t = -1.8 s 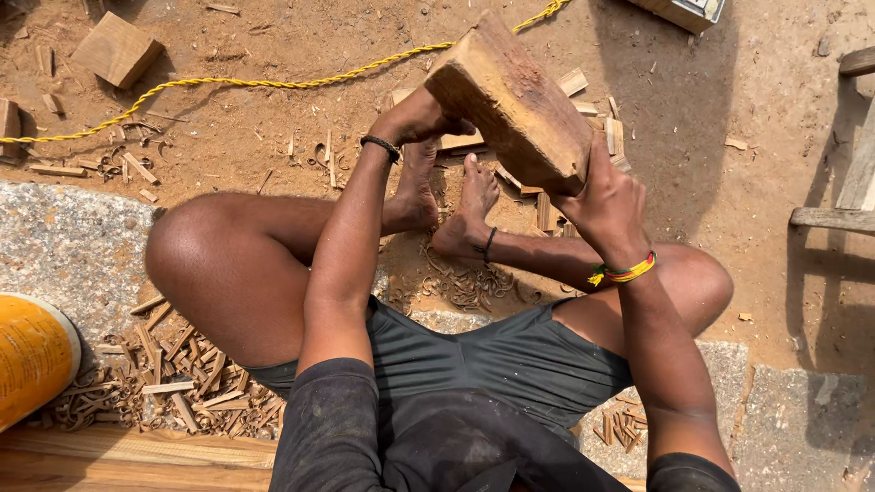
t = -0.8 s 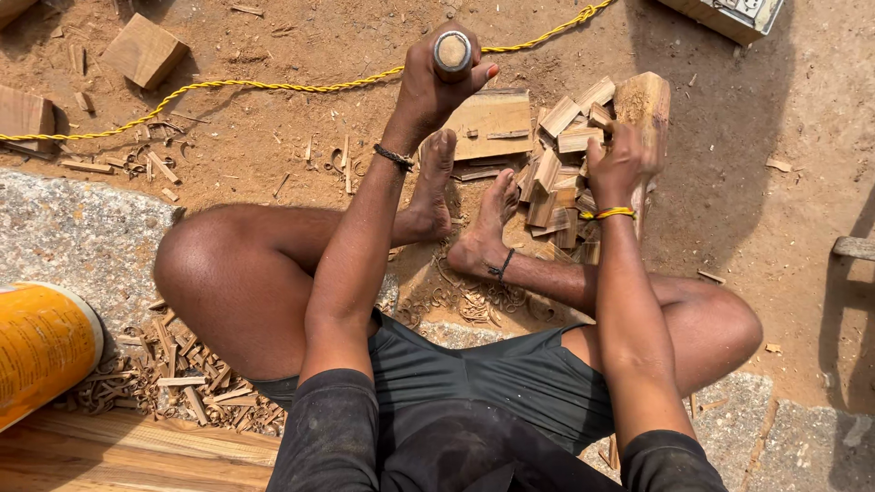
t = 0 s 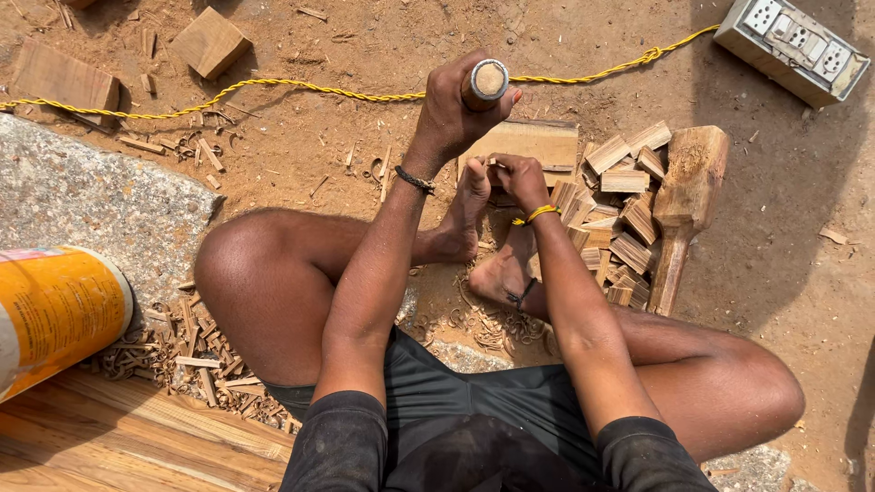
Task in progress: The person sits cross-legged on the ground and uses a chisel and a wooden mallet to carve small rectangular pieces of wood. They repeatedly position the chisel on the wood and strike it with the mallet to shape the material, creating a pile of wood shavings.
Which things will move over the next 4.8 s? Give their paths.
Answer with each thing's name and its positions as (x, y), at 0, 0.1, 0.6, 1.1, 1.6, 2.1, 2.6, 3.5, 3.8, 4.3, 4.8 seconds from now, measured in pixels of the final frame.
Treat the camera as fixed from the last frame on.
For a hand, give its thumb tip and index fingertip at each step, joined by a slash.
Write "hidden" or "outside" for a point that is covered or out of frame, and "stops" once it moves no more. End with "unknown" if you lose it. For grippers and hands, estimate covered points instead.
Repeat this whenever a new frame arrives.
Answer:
wooden mallet: (686, 198) (686, 198) (686, 198) (686, 198) (683, 195) (687, 200) (737, 153) (693, 236) (583, 203) (670, 222) outside
wooden-handled chisel: (483, 85) (482, 83) (492, 97) (502, 100) (536, 118) (554, 153) (540, 133) (526, 137) (525, 150) (524, 168) hidden
left hand: (520, 94)/(497, 78) (516, 93)/(494, 74) (513, 103)/(499, 86) (519, 113)/(505, 87) (566, 141)/(544, 122) (568, 185)/(571, 147) (558, 166)/(556, 131) (545, 175)/(540, 145) (535, 173)/(538, 160) (536, 197)/(533, 173) (592, 129)/(559, 130)
right hand: (498, 168)/(493, 155) (498, 169)/(494, 155) (491, 172)/(484, 157) (509, 164)/(507, 151) (654, 222)/(707, 224) (639, 234)/(679, 240) (668, 209)/(686, 209) (646, 272)/(702, 250) (639, 273)/(675, 254) (666, 301)/(721, 313) (827, 367)/outside

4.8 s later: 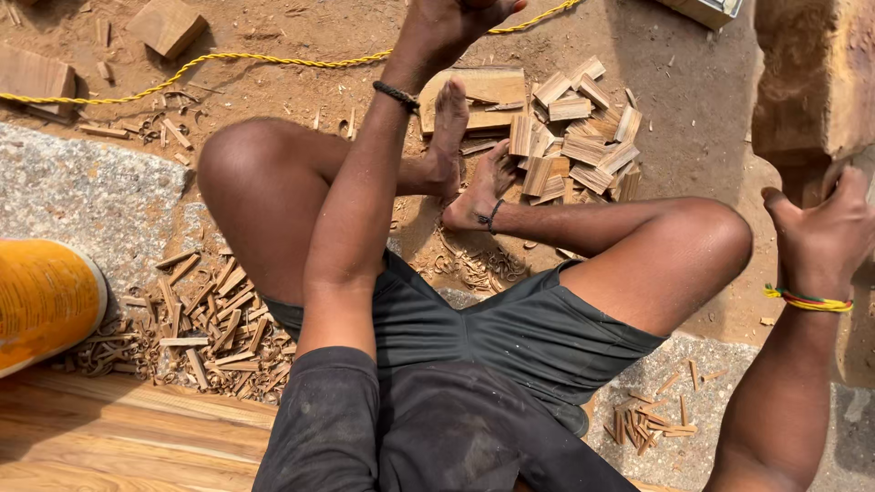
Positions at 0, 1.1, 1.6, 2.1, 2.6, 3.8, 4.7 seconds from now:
wooden mallet: (813, 96) (644, 161) stops
wooden-handled chisel: hidden (336, 47) (295, 42) (265, 43) (265, 40) (243, 32) (265, 60)
small rectangular wood piece: hidden (502, 94) (502, 94) (470, 85) (481, 88) (466, 123) (449, 133)
left hand: (515, 5)/(488, 18) (369, 53)/(361, 19) (326, 52)/(308, 22) (297, 57)/(270, 24) (299, 54)/(275, 21) (270, 42)/(238, 9) (293, 70)/(266, 39)

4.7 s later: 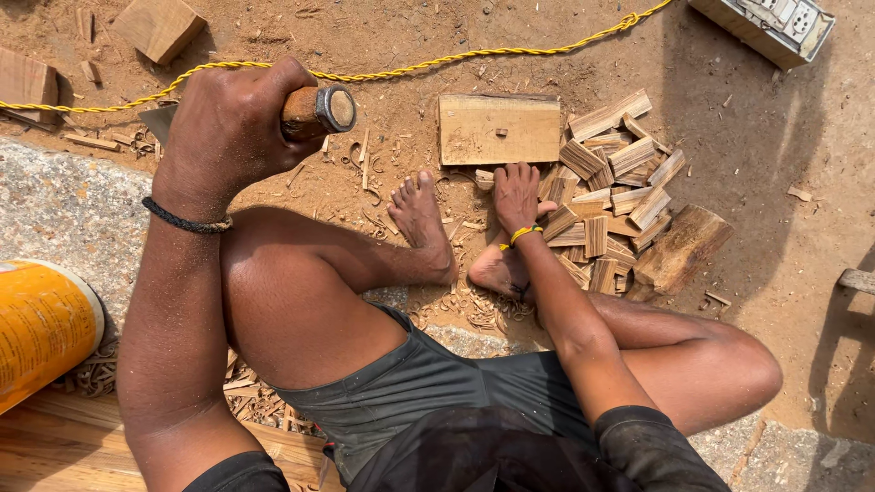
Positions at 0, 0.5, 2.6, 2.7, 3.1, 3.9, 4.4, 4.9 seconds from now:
wooden-handled chisel: (294, 113) (290, 102) hidden (66, 261) (212, 203) (534, 74) (458, 87) (400, 53)
small rectangular wood piece: (485, 179) (502, 166) hidden hidden hidden hidden hidden hidden
small rectangular wood piece: hidden hidden hidden hidden hidden (616, 122) (540, 125) (589, 105)
right hand: (498, 179)/(501, 176) (506, 179)/(515, 175) (517, 149)/(521, 137) (550, 148)/(559, 127) (874, 117)/outside (607, 133)/(613, 119) (527, 125)/(529, 116) (568, 114)/(574, 102)

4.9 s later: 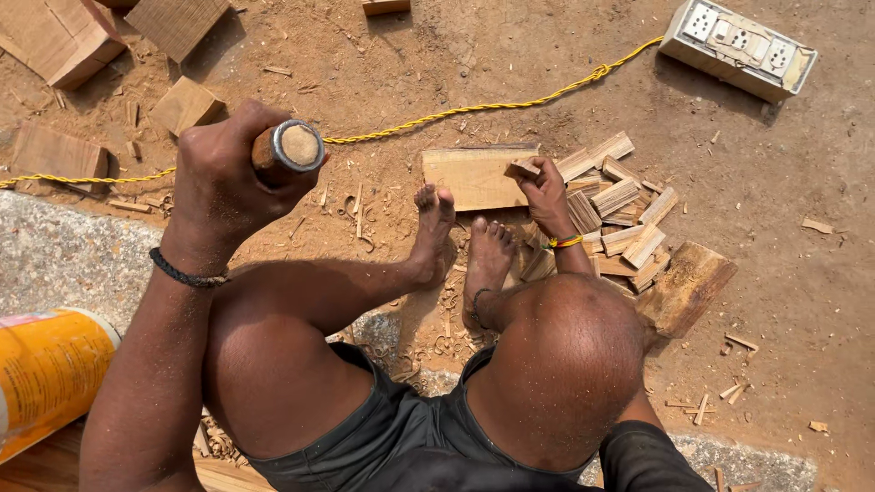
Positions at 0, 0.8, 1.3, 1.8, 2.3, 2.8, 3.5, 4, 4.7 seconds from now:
wooden mallet: (680, 292) (680, 292) (680, 292) (680, 292) (672, 301) (670, 292) outside (854, 359) (762, 226)
wooden-handled chisel: (279, 152) (283, 150) (283, 150) (414, 149) (511, 149) (536, 170) (529, 168) (534, 162) (525, 151)
small rectangular wood piece: (522, 169) (473, 191) (458, 189) (458, 189) hidden hidden hidden hidden hidden
right hand: (518, 176)/(525, 165) (485, 194)/(474, 180) (535, 214)/(541, 199) (535, 276)/(542, 265) (468, 249)/(476, 239) (471, 248)/(481, 242) outside (874, 342)/(869, 337) (673, 287)/(704, 277)

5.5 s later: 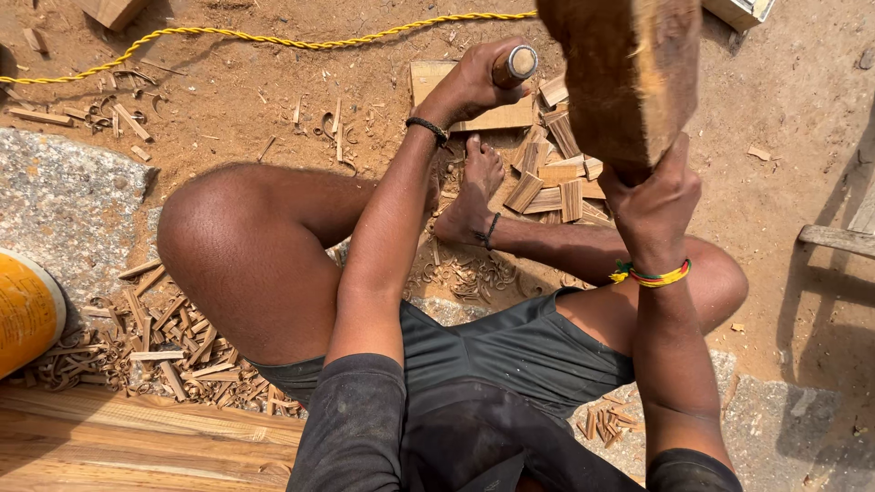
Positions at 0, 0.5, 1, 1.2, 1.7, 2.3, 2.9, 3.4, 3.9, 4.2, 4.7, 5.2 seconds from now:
wooden mallet: (626, 89) (598, 80) (576, 84) (536, 96) (534, 84) (556, 92) (659, 96) (671, 107) (768, 111) (567, 91) (557, 95) (639, 94)
wooden-handled chisel: (513, 68) (502, 74) (502, 82) (499, 79) (490, 69) (478, 56) (514, 45) (508, 38) (505, 52) (507, 52) stops
left hand: (525, 98)/(525, 61) (517, 100)/(513, 71) (514, 102)/(510, 83) (502, 103)/(498, 89) (503, 107)/(502, 91) (507, 78)/(501, 40) (535, 75)/(530, 33) (529, 68)/(522, 29) (523, 87)/(523, 54) (522, 85)/(523, 53) (506, 88)/(505, 63) (529, 84)/(527, 35)
right hand: (607, 161)/(646, 141) (595, 166)/(632, 147) (573, 170)/(616, 144) (580, 171)/(613, 148) (571, 172)/(602, 149) (570, 185)/(600, 165) (610, 175)/(630, 159) (611, 176)/(637, 166) (672, 166)/(684, 173) (611, 166)/(654, 142) (606, 173)/(641, 146) (616, 181)/(651, 156)

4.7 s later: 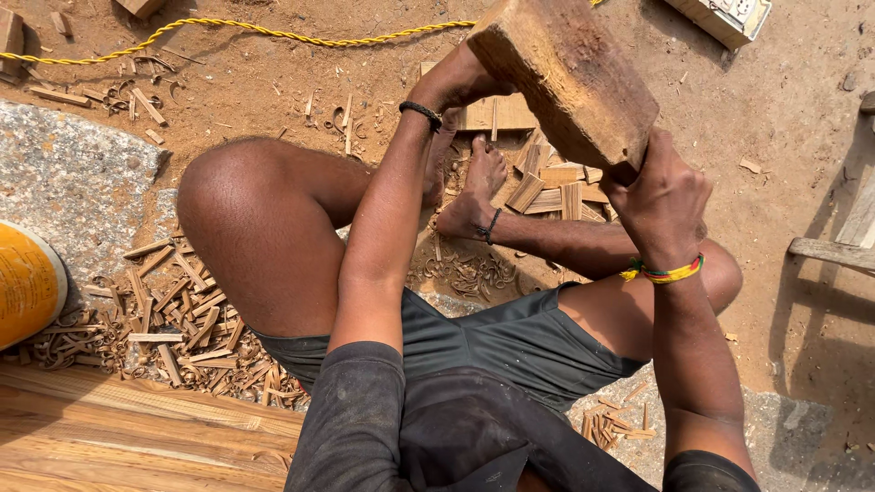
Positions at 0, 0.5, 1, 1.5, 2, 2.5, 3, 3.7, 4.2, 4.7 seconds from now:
wooden mallet: (571, 85) (650, 85) (629, 88) (658, 88) (604, 82) (555, 84) (560, 47) (561, 71) stops
wooden-handled chisel: (521, 52) (524, 53) (524, 68) (499, 48) (491, 74) (457, 1) outside outside outside (465, 9)
small rectangular wood piece: hidden hidden hidden hidden hidden hidden hidden (458, 107) (462, 111) (488, 99)
left hand: (515, 88)/(514, 63) (538, 83)/(538, 36) (535, 100)/(538, 50) (519, 80)/(515, 26) (511, 100)/(503, 71) (495, 9)/(465, 1) outside outside (460, 8)/outside (500, 19)/outside
right hand: (612, 168)/(647, 142) (621, 176)/(656, 153) (608, 174)/(646, 156) (616, 156)/(673, 121) (604, 166)/(649, 148) (560, 152)/(584, 140) (505, 114)/(533, 70) (461, 122)/(454, 98) (461, 120)/(457, 96) (486, 112)/(501, 81)

